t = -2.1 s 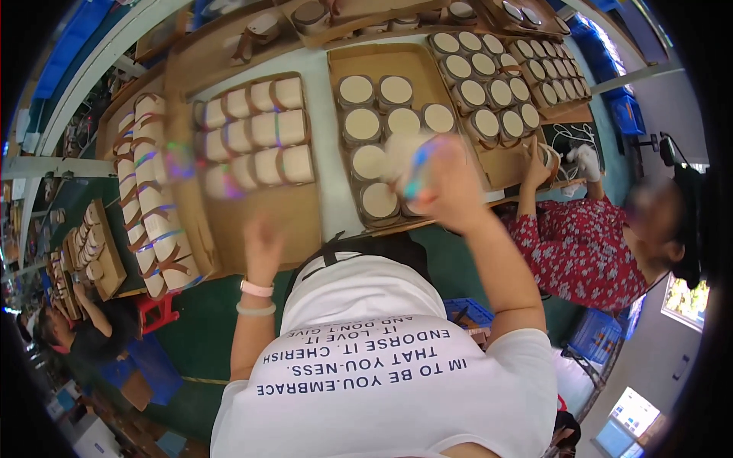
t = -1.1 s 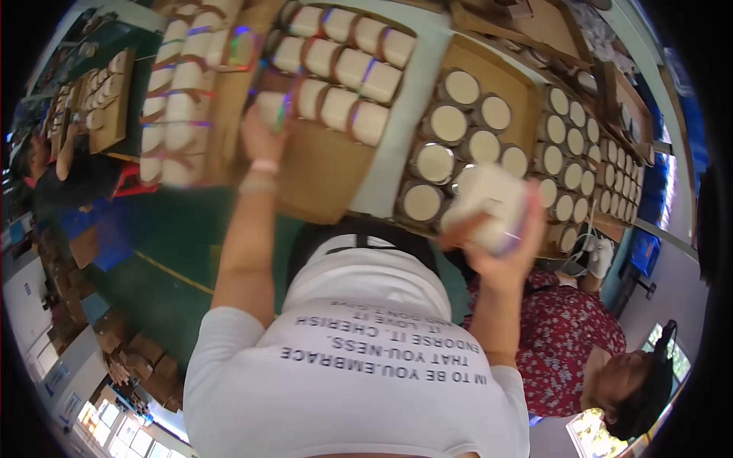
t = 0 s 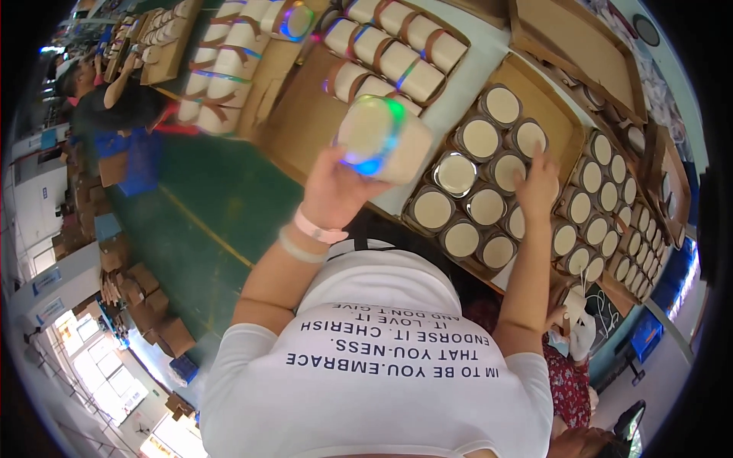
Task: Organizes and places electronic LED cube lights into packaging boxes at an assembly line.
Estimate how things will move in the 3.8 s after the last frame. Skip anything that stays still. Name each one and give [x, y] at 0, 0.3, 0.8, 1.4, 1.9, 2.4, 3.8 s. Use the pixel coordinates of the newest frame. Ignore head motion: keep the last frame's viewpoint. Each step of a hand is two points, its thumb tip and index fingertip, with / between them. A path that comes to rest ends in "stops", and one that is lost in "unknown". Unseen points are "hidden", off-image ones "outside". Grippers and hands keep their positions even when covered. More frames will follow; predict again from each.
cream LED cube light with brown strap: [529, 140] [517, 152] stops
cream LED cube light with brown strap: [383, 139] [420, 160] [610, 364] [564, 418] [414, 200] [545, 105] [515, 75]
cream LED cube light with brown strap: [346, 81] [346, 81] [346, 81] [318, 132] [346, 138] [336, 100] [559, 434]
left hand: [347, 143]/[378, 127] [418, 198]/[424, 154] [355, 95]/[337, 71] [323, 128]/[318, 129] [337, 155]/[332, 119] [312, 122]/[355, 103] [302, 52]/[274, 25]
right hand: [520, 178]/[540, 147] [444, 171]/[425, 143] [580, 321]/[623, 335] [446, 206]/[532, 220] [402, 226]/[449, 180] [544, 101]/[562, 78] [506, 427]/[531, 442]

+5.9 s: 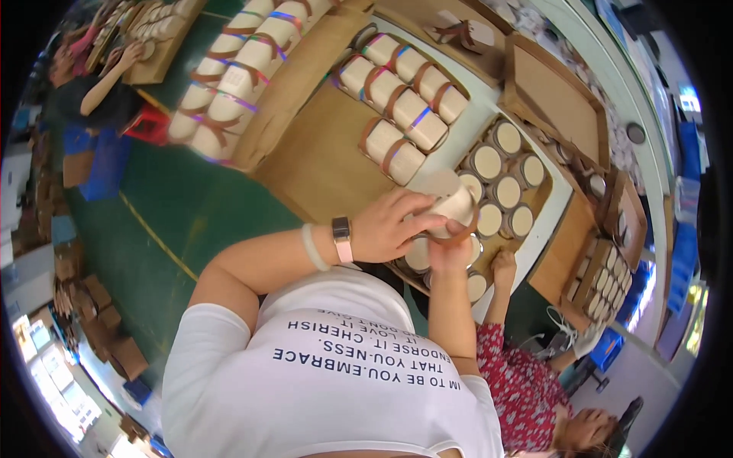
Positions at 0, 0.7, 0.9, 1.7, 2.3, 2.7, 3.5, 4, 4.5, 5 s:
cream LED cube light with brown strap: [446, 204] [489, 413] outside [621, 293] [435, 238] [402, 244] stops
cream LED cube light with brown strap: [402, 161] hidden hidden [380, 133] [372, 152] [357, 166] [425, 274] [489, 406] [486, 210] [429, 264]
cream LED cube light with brown strap: [357, 76] [357, 76] [357, 76] [357, 76] [357, 76] [357, 76] [357, 76] [358, 86] [318, 187] [311, 171]
left hand: [406, 227]/[430, 206] [392, 179]/[412, 179] [373, 185]/[394, 183] [337, 133]/[373, 131] [333, 152]/[368, 149] [320, 167]/[350, 162] [380, 102]/[365, 87] [336, 87]/[337, 83] [322, 167]/[328, 165] [328, 189]/[305, 158]
right hand: [450, 221]/[458, 192] [493, 422]/outside outside [609, 326]/[631, 272] [432, 251]/[453, 221] [403, 262]/[404, 228] [413, 287]/[461, 268] [508, 450]/[543, 421] [478, 226]/[517, 219] [417, 276]/[440, 250]

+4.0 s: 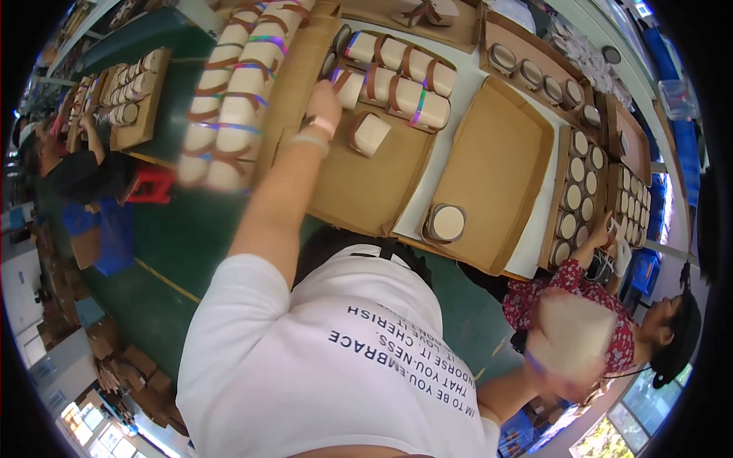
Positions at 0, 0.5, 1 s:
cream LED cube light with brown strap: [568, 341] [503, 161] [466, 232]
cream LED cube light with brown strap: [346, 88] [343, 192] [331, 181]
left hand: [325, 96]/[325, 92] [340, 172]/[345, 169] [351, 193]/[319, 171]
right hand: [599, 375]/[620, 337] [502, 178]/[532, 160] [459, 247]/[472, 216]

